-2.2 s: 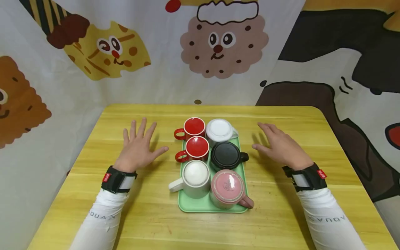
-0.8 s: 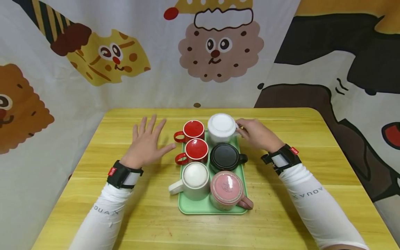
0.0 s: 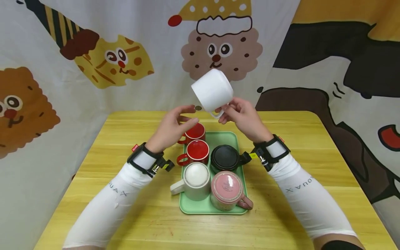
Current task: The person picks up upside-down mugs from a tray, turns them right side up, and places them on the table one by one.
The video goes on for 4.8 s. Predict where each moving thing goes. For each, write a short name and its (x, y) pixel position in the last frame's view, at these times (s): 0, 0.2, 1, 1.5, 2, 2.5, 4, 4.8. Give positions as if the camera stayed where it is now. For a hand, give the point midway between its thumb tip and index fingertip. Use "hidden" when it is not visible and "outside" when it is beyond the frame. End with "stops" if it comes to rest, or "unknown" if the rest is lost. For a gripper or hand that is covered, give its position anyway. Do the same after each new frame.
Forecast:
short white mug: (212, 90) (209, 90) (208, 93) (184, 96) (163, 102) (159, 111) (159, 117) (160, 117)
left hand: (198, 114) (205, 113) (205, 116) (182, 113) (160, 115) (155, 119) (154, 123) (157, 130)
right hand: (222, 105) (216, 107) (208, 113) (223, 114) (239, 122) (246, 130) (249, 137) (244, 155)

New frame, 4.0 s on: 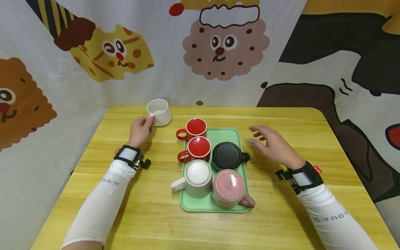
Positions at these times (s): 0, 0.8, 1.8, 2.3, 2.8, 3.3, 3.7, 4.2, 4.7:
black mug: (227, 156) (227, 156) (232, 146) (229, 122) (224, 100) (219, 93) (219, 94) (221, 96) (205, 92)
left hand: (154, 118) (157, 127) (176, 139) (187, 132) (204, 125) (223, 121) (222, 120) (220, 121) (203, 115)
right hand: (252, 135) (247, 153) (251, 148) (251, 129) (242, 115) (231, 114) (227, 114) (223, 121) (234, 121)

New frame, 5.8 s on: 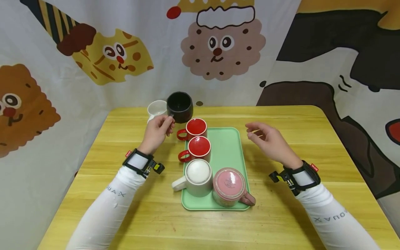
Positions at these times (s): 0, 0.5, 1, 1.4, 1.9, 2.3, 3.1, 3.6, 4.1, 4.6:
black mug: (180, 107) (178, 112) (176, 116) (176, 118) (176, 120) (175, 120) (176, 120) (180, 115) (182, 112) (182, 113)
left hand: (174, 119) (172, 124) (170, 127) (171, 129) (171, 129) (169, 130) (170, 130) (176, 125) (178, 122) (171, 120)
right hand: (250, 129) (255, 137) (259, 139) stops

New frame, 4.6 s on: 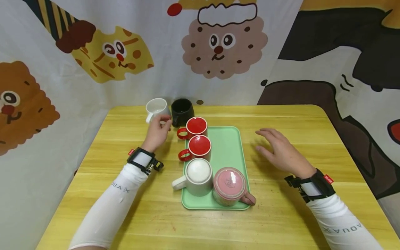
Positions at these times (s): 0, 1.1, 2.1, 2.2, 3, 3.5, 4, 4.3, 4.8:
pink patterned mug: (229, 185) (229, 185) (236, 164) (237, 159) (234, 117) (223, 99) (225, 96) (223, 95) (208, 90)
left hand: (172, 119) (181, 146) (183, 144) (183, 144) (196, 140) (222, 135) (216, 127) (214, 124) (203, 111)
right hand: (259, 141) (250, 203) (258, 181) (259, 177) (250, 143) (238, 130) (232, 122) (222, 123) (239, 124)

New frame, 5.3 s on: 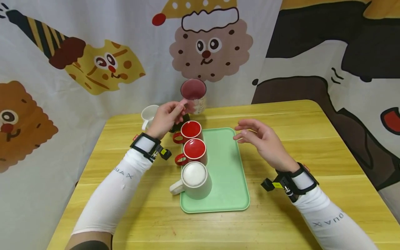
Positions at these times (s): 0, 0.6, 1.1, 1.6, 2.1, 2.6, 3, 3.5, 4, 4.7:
pink patterned mug: (194, 97) (200, 107) stops
red mug: (191, 131) (191, 131) (191, 131) (191, 131) (191, 131) (191, 131) (191, 131) (191, 131) (191, 130) (187, 125)
left hand: (187, 107) (192, 111) (194, 110) (192, 112) (192, 114) (181, 115) (180, 132) (183, 139) (181, 139) (177, 134)
right hand: (242, 127) (247, 130) (249, 131) (247, 132) (245, 134) (244, 136) (242, 137) (245, 138) (242, 139) (238, 138)

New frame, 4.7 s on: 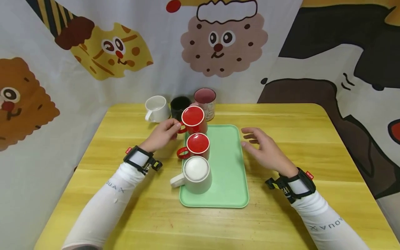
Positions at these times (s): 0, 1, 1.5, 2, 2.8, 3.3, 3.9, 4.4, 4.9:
red mug: (194, 119) (209, 102) (212, 102) (211, 104) (233, 95) (232, 101) (227, 105) stops
left hand: (182, 128) (190, 119) (195, 119) (202, 119) (173, 112) (173, 123) unknown
right hand: (245, 137) (212, 122) (211, 123) (218, 127) (242, 114) (243, 114) (238, 114) stops

